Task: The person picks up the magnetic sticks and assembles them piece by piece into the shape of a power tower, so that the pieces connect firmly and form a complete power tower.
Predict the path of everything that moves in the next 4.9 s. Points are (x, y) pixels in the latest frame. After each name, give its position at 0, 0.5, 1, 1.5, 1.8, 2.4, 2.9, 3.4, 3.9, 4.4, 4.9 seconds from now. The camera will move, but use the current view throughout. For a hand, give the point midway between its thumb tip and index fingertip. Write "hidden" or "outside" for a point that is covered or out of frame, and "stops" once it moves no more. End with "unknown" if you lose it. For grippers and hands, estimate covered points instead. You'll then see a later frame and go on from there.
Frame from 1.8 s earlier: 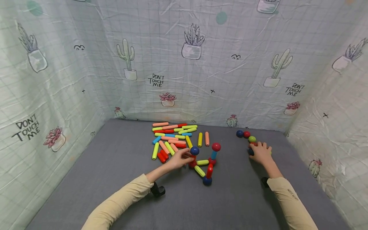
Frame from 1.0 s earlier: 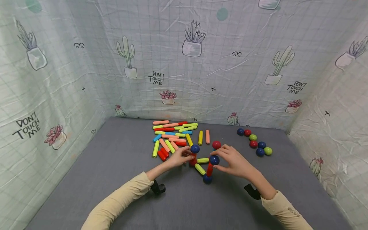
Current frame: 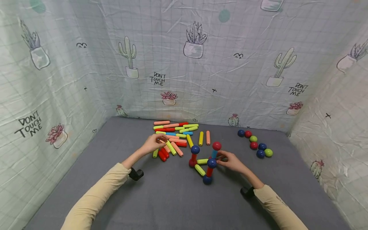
long salmon-pink magnetic stick: (166, 147) (166, 147) (166, 147) (166, 147) (163, 142) hidden hidden (171, 140) (197, 162) (202, 168) (202, 167)
left hand: (167, 143) (165, 158) (166, 156) (166, 158) (167, 151) (166, 150) (167, 151) (176, 141) (196, 164) (200, 164) (199, 160)

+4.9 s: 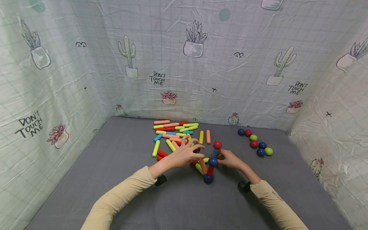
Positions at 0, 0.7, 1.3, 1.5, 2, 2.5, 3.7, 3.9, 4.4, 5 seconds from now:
magnetic stick-and-ball tower: (206, 164) (206, 164) (206, 164) (206, 164) (206, 161) (199, 160) stops
dark blue magnetic ball: (213, 162) (213, 162) (216, 164) (216, 164) (202, 161) (192, 159) (187, 160) stops
long salmon-pink magnetic stick: (203, 165) (203, 165) (201, 164) (202, 164) (197, 155) (194, 151) stops
long salmon-pink magnetic stick: (208, 137) (208, 137) (208, 137) (208, 137) (208, 137) (208, 137) (211, 137) (212, 139) (211, 143) (200, 145)
left hand: (200, 159) (199, 158) (190, 156) (190, 160) (191, 155) (183, 148) (190, 161) (189, 162) stops

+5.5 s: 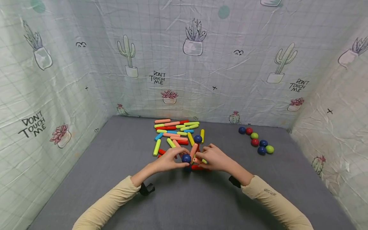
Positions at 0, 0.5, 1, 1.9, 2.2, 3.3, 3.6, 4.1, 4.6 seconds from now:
dark blue magnetic ball: (186, 158) (189, 159) (188, 159) (186, 141) stops
long salmon-pink magnetic stick: (197, 160) (196, 162) (199, 164) (187, 152) stops
long yellow magnetic stick: (202, 135) (202, 135) (202, 135) (202, 135) (202, 135) (205, 142) (205, 135) (196, 153) (197, 161)
left hand: (188, 160) (190, 161) (180, 167) (179, 150) (178, 148) (190, 162) stops
right hand: (197, 164) (194, 163) (216, 150) (200, 174) (217, 153) (204, 143) (205, 136) (197, 155) (194, 164)

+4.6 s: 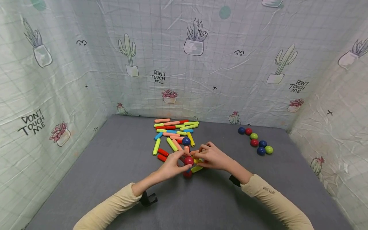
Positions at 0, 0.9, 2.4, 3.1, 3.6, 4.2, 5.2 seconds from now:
magnetic stick-and-ball tower: (195, 160) (196, 159) (200, 155) (200, 155) (200, 155) (199, 155) (202, 157)
dark blue magnetic ball: (186, 141) (187, 141) (199, 135) (199, 135) (199, 135) (199, 135) (217, 148)
long salmon-pink magnetic stick: (194, 153) (198, 152) (205, 150) hidden hidden hidden (205, 160)
long salmon-pink magnetic stick: (187, 151) (187, 151) (195, 144) hidden hidden (195, 144) (206, 149)
long yellow magnetic stick: (197, 161) (200, 162) (202, 159) (202, 159) (202, 159) (200, 159) (193, 151)
short red magnetic stick: (163, 152) (163, 152) (176, 144) (201, 149) (204, 151) (200, 152) (196, 148)
left hand: (190, 162) (184, 170) (177, 147) (201, 151) (203, 152) (182, 144) (186, 144)
right hand: (194, 164) (213, 149) (210, 152) (209, 155) (209, 155) (210, 162) (200, 173)

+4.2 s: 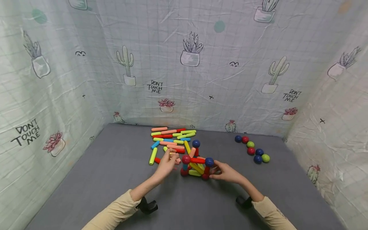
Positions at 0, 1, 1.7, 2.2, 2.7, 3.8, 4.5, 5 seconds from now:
dark blue magnetic ball: (196, 144) (214, 156) (214, 156) (214, 156) (214, 156) (212, 159) (213, 159) (205, 166)
long salmon-pink magnetic stick: hidden (202, 169) (203, 169) (203, 169) (203, 169) hidden (202, 169) (195, 167)
long salmon-pink magnetic stick: (192, 153) (203, 158) (203, 158) (203, 158) (203, 158) hidden (201, 159) hidden
long yellow magnetic stick: (197, 168) (190, 160) (190, 160) (190, 160) (190, 160) hidden hidden (199, 156)
short red magnetic stick: (198, 160) (193, 156) (193, 157) (193, 157) (193, 157) hidden (193, 156) (197, 151)
short red magnetic stick: (180, 151) (180, 151) (181, 150) (182, 153) (190, 145) (205, 162) (202, 163) (196, 159)
left hand: (179, 153) (183, 152) (181, 152) (181, 153) (192, 145) (206, 163) (180, 177) (180, 164)
right hand: (207, 171) (198, 183) (215, 153) (211, 155) (212, 156) (210, 160) (212, 167) (208, 175)

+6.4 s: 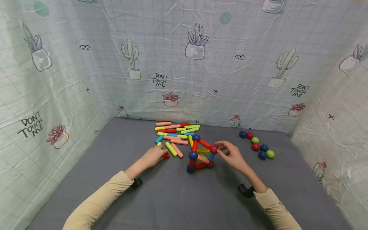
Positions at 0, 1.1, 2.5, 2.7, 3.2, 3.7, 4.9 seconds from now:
dark blue magnetic ball: (193, 155) hidden (189, 149) (190, 145) (193, 139) stops
long salmon-pink magnetic stick: (202, 158) (202, 158) (197, 161) (194, 160) (193, 156) stops
long yellow magnetic stick: (203, 151) hidden (204, 162) (205, 161) (206, 158) stops
short red magnetic stick: (205, 144) (205, 144) (208, 149) stops
short red magnetic stick: (195, 146) hidden (199, 154) (197, 152) (196, 148) stops
short red magnetic stick: (166, 155) (205, 151) (198, 145) (201, 145) (204, 142) stops
long yellow magnetic stick: (191, 141) (191, 141) (212, 145) (219, 154) (218, 158) (219, 157) (222, 153)
left hand: (166, 156) (205, 153) (177, 155) (180, 150) (179, 140) (166, 142) (162, 135)
right hand: (215, 148) (212, 148) (210, 170) (206, 173) (214, 163) (214, 159) (219, 148)

